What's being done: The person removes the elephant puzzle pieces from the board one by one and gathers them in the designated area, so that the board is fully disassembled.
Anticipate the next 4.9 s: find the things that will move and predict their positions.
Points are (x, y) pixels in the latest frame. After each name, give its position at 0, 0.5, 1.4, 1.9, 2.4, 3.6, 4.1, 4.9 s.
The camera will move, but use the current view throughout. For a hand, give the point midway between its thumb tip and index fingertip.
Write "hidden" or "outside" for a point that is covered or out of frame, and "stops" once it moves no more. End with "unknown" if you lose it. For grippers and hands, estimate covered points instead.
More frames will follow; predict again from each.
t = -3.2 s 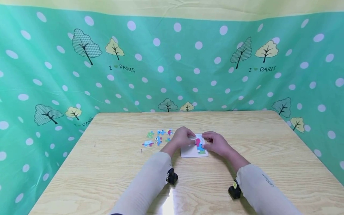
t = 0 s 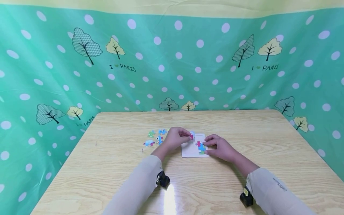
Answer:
pink and pale blue corner puzzle piece: (192, 135) (188, 136) (179, 138) (173, 138) (165, 139) (151, 150) (150, 152) (147, 154)
left hand: (190, 138) (185, 138) (176, 140) (169, 141) (161, 143) (146, 155) (143, 156) (142, 157)

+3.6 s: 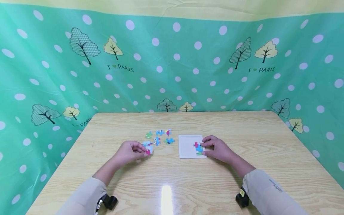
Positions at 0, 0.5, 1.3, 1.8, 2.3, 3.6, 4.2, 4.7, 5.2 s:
left hand: (143, 156) (141, 157) (139, 158) (143, 154) (150, 149) (174, 140) (186, 144) (194, 145) (195, 147)

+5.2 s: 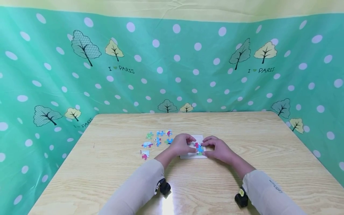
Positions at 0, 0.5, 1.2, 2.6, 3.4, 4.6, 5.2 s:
pink and blue edge puzzle piece: (199, 146) (199, 145) (199, 145) (196, 144) (193, 145) (180, 145) (172, 147)
left hand: (195, 147) (196, 148) (196, 149) (191, 146) (189, 147) (176, 146) (167, 149)

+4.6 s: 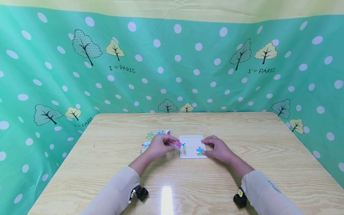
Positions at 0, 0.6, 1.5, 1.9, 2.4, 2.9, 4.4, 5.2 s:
pink and blue edge puzzle piece: (180, 145) (172, 146) (163, 148) (159, 150) stops
left hand: (176, 146) (167, 149) (157, 151) (153, 152) (153, 153) (153, 151) (170, 143) (188, 146)

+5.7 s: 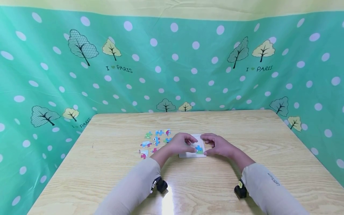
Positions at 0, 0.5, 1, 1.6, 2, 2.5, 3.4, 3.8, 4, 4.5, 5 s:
blue and green corner puzzle piece: (199, 150) (199, 150) (199, 150) (199, 150) (198, 150) (196, 149) (185, 149) (181, 150) (177, 147) (172, 146) (170, 150)
left hand: (196, 148) (197, 149) (198, 151) (198, 152) (197, 151) (195, 149) (184, 149) (178, 149) (175, 148) (170, 147) (168, 151)

